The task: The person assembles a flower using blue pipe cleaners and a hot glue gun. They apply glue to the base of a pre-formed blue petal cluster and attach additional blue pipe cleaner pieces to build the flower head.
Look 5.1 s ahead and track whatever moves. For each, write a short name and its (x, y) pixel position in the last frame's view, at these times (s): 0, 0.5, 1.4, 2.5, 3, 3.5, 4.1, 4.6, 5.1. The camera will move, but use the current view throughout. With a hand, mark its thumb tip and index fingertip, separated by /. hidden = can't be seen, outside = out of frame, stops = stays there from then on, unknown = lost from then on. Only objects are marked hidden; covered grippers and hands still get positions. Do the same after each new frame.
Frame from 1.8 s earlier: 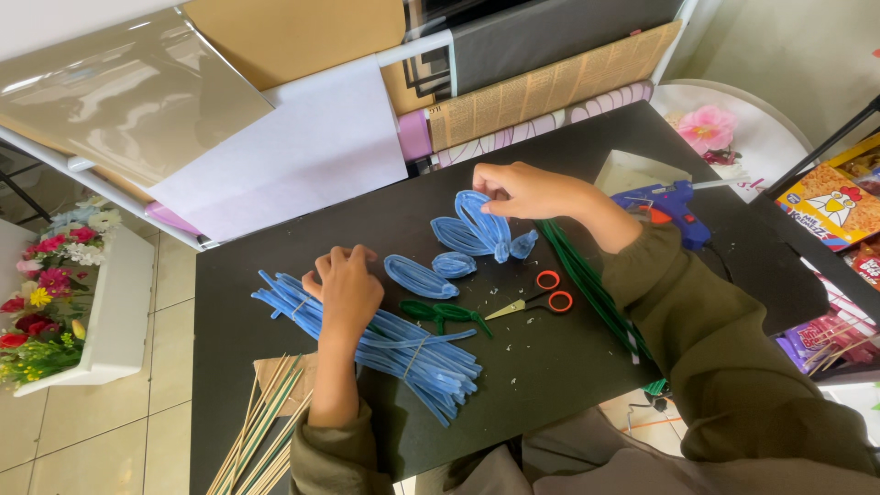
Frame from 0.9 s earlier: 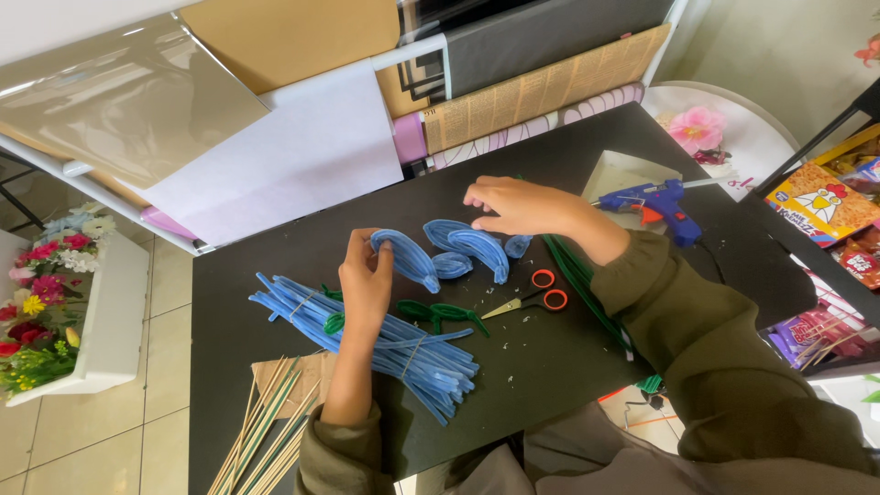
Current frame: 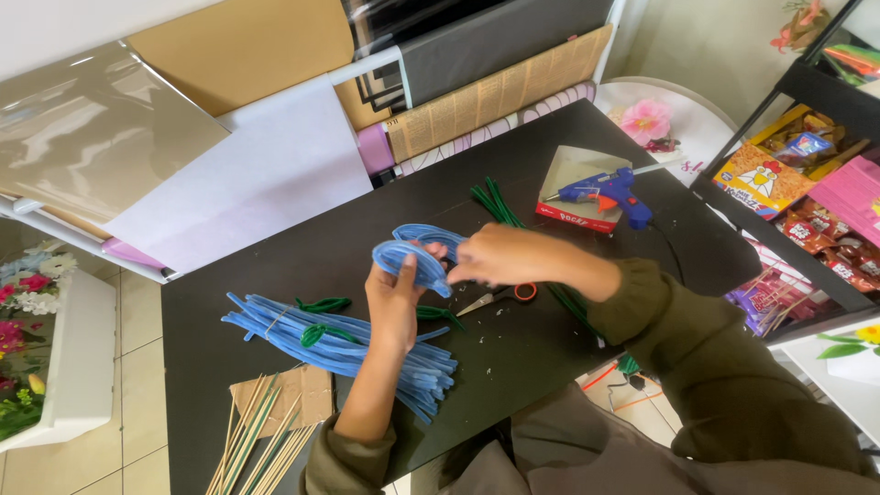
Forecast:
blue pipe cleaner petal: (411, 264) (422, 240) (493, 197) (483, 190) (483, 189) (481, 188) (473, 182) (474, 182) (466, 177)
blue hot glue gun: (608, 190) (609, 187) (607, 181) (596, 174) (596, 171) (594, 171) (596, 177) (595, 179) (597, 186)
left hand: (412, 255)/(419, 243) (430, 224)/(436, 218) (493, 175)/(495, 174) (478, 170)/(480, 168) (478, 169)/(482, 169) (474, 169)/(477, 173) (466, 160)/(468, 167) (468, 161)/(471, 165) (454, 158)/(459, 160)
right hand: (448, 272)/(464, 276) (596, 207)/(642, 183) (600, 221)/(635, 193) (598, 211)/(627, 194) (600, 207)/(627, 191) (598, 205)/(624, 190) (607, 210)/(633, 196) (601, 213)/(629, 195) (611, 219)/(636, 202)

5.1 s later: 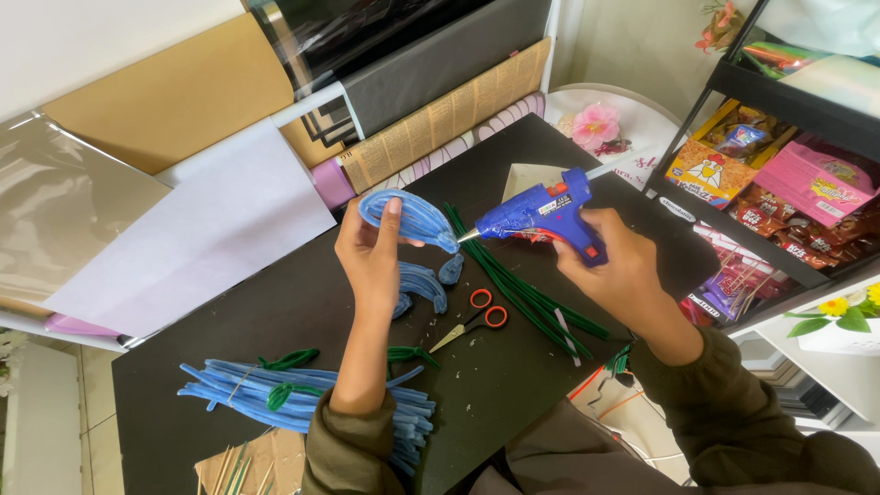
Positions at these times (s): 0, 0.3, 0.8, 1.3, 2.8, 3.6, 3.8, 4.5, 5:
blue pipe cleaner petal: (410, 217) (412, 219) (410, 219) (413, 219) (411, 221) (336, 218) (287, 236) (299, 279) (318, 276)
blue pipe cleaner petal: (421, 282) (421, 282) (421, 282) (421, 282) (421, 282) (421, 282) (421, 282) (404, 292) (385, 252)
blue hot glue gun: (543, 210) (542, 204) (541, 204) (544, 198) (540, 199) (570, 189) (560, 197) (554, 203) (554, 203)
left hand: (393, 202)/(399, 203) (399, 203)/(404, 205) (395, 200)/(400, 203) (398, 201)/(404, 202) (400, 202)/(403, 202) (312, 203)/(315, 204) (257, 223)/(261, 211) (283, 260)/(290, 249) (304, 260)/(314, 250)
right hand: (561, 241)/(583, 222) (555, 239)/(579, 219) (555, 234)/(577, 218) (560, 234)/(583, 217) (546, 234)/(579, 210) (568, 201)/(595, 194) (560, 200)/(585, 188) (417, 283)/(409, 270) (408, 256)/(406, 225)

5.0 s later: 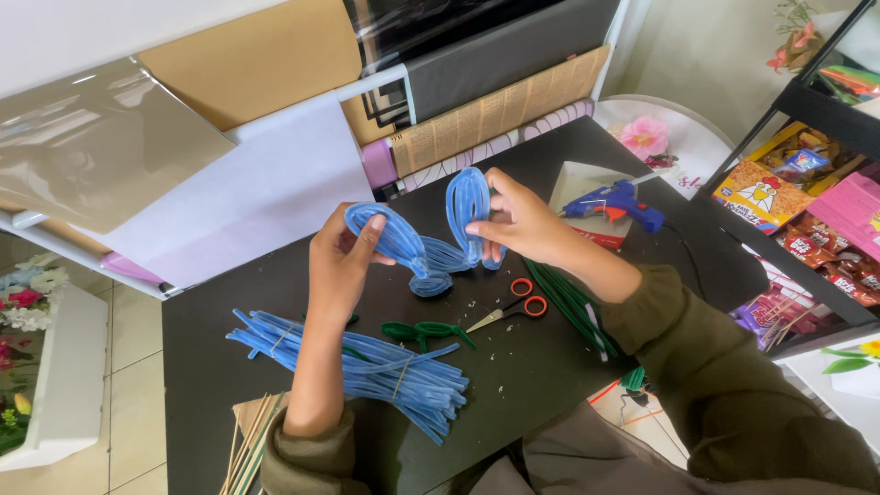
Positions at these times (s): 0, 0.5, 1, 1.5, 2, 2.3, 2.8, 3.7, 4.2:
blue pipe cleaner petal: (389, 235) (419, 239) (424, 238) (427, 240) (430, 241) (429, 241) (439, 239) (457, 222) (460, 222)
blue pipe cleaner petal: (469, 213) (476, 224) (478, 224) (476, 226) (472, 228) (471, 229) (483, 225) (501, 214) (503, 213)
left hand: (380, 217)/(388, 210) (408, 221)/(415, 217) (414, 222)/(421, 219) (419, 225)/(424, 221) (425, 226)/(430, 222) (426, 228)/(428, 221) (440, 233)/(435, 215) (462, 255)/(439, 214) (461, 247)/(450, 228)
right hand: (471, 230)/(472, 200) (473, 239)/(474, 225) (473, 241)/(473, 229) (469, 242)/(471, 232) (469, 243)/(472, 236) (470, 243)/(471, 239) (477, 230)/(476, 235) (489, 219)/(490, 224) (492, 218)/(497, 230)

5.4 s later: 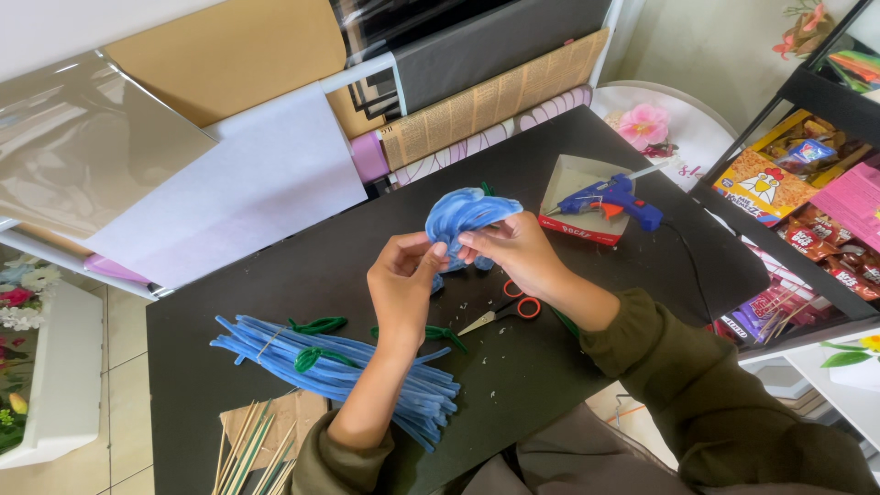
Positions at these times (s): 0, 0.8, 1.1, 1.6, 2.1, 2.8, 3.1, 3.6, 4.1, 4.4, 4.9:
blue pipe cleaner petal: (445, 220) (439, 219) (438, 222) (438, 223) (436, 226) (454, 237) (458, 285) (454, 290) (433, 270) (423, 241) (436, 216)
blue pipe cleaner petal: (483, 216) (476, 217) (478, 219) (480, 213) (479, 213) (498, 222) (500, 271) (499, 280) (484, 255) (471, 225) (474, 200)
right hand: (461, 238)/(463, 233) (464, 237)/(467, 228) (463, 237)/(466, 228) (461, 239)/(461, 230) (463, 242)/(463, 235) (468, 240)/(461, 230) (471, 249)/(473, 222) (476, 253)/(476, 227) (467, 239)/(468, 232) (470, 235)/(473, 239) (472, 229)/(466, 234)

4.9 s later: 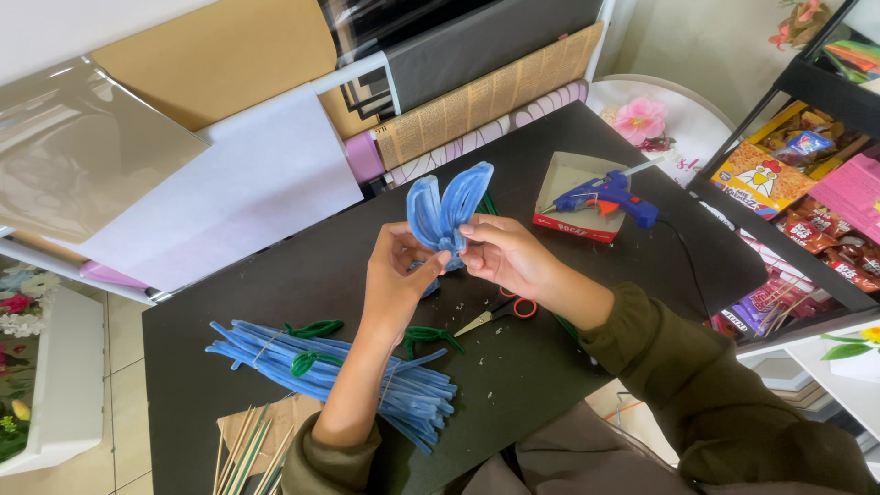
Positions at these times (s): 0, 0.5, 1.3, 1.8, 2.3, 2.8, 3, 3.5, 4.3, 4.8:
blue pipe cleaner petal: (428, 217) (423, 211) (369, 216) (365, 209) (367, 203) (373, 207) (371, 200) (370, 200) (437, 213) (436, 239)
blue pipe cleaner petal: (466, 199) (464, 206) (410, 208) (406, 201) (412, 194) (413, 195) (414, 192) (409, 189) (483, 217) (479, 238)
blue hot glue gun: (605, 191) (605, 191) (605, 191) (602, 191) (602, 195) (603, 195) (611, 177) (668, 128) (560, 140) (520, 153)
left hand: (448, 251)/(428, 233) (442, 248)/(428, 241) (407, 241)/(390, 237) (404, 238)/(389, 231) (397, 233)/(390, 231) (396, 231)/(385, 229) (396, 232)/(385, 230) (393, 231)/(377, 229) (448, 256)/(440, 248) (459, 271)/(445, 248)
right hand: (464, 229)/(459, 233) (456, 237)/(455, 238) (513, 221)/(510, 190) (609, 216)/(641, 204) (613, 207)/(649, 200) (604, 204)/(642, 209) (622, 189)/(649, 199) (665, 167)/(654, 174) (512, 200)/(525, 186) (500, 209)/(510, 205)

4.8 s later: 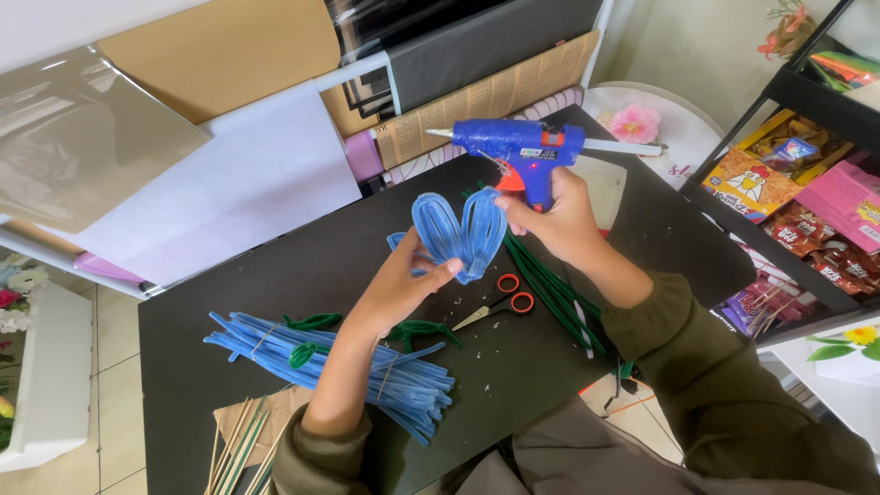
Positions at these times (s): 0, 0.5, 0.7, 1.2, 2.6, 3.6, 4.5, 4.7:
blue pipe cleaner petal: (439, 231) (436, 274) (437, 279) (413, 269) (352, 248) stops
blue pipe cleaner petal: (481, 231) (471, 263) (470, 265) (438, 252) (364, 217) stops
blue hot glue gun: (523, 147) (473, 182) (463, 185) (481, 173) (476, 238) stops
left hand: (462, 262)/(446, 242) (438, 256)/(438, 233) (442, 256)/(442, 241) (417, 242)/(414, 238) (331, 211)/(329, 213) stops
right hand: (502, 203)/(511, 198) (480, 232)/(487, 222) (473, 234)/(478, 220) (484, 225)/(493, 213) (470, 273)/(484, 253) (475, 287)/(489, 266) stops

